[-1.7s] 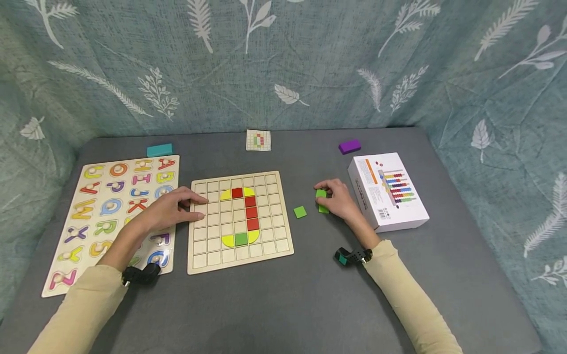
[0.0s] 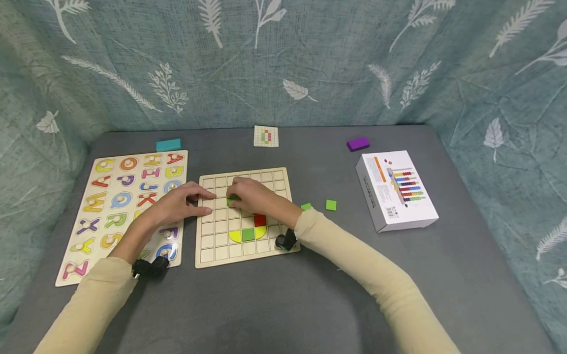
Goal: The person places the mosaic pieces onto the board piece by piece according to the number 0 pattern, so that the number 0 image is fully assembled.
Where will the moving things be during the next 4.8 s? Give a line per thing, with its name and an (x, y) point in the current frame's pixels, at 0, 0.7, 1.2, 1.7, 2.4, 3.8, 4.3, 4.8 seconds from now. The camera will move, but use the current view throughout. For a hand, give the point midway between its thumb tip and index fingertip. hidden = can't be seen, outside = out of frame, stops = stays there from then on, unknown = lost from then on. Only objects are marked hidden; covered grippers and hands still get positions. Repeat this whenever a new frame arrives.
right hand: (219, 203) (221, 204) (224, 203) (270, 198) (307, 207) (294, 206) stops

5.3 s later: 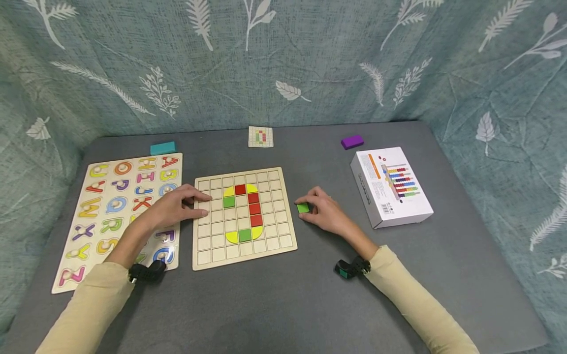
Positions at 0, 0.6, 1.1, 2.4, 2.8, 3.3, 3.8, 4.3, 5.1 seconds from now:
green square mosaic tile: (303, 207) (291, 204) (267, 207) (229, 210) stops
right hand: (286, 209) (277, 204) (251, 208) (214, 216) stops

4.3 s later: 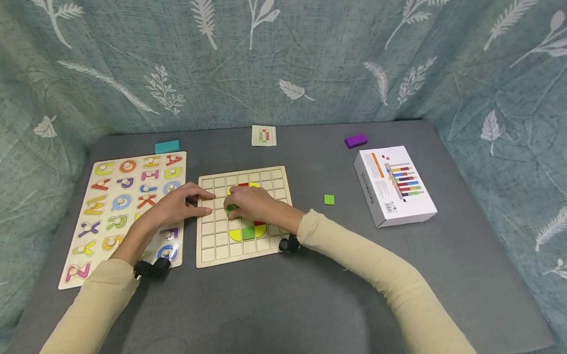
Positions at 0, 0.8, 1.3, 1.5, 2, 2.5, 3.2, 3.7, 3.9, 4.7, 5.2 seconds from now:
right hand: (219, 216) (220, 216) (223, 217) (224, 217) (238, 205) (320, 195) (320, 196) (316, 196) (315, 196) (311, 199) (311, 199)

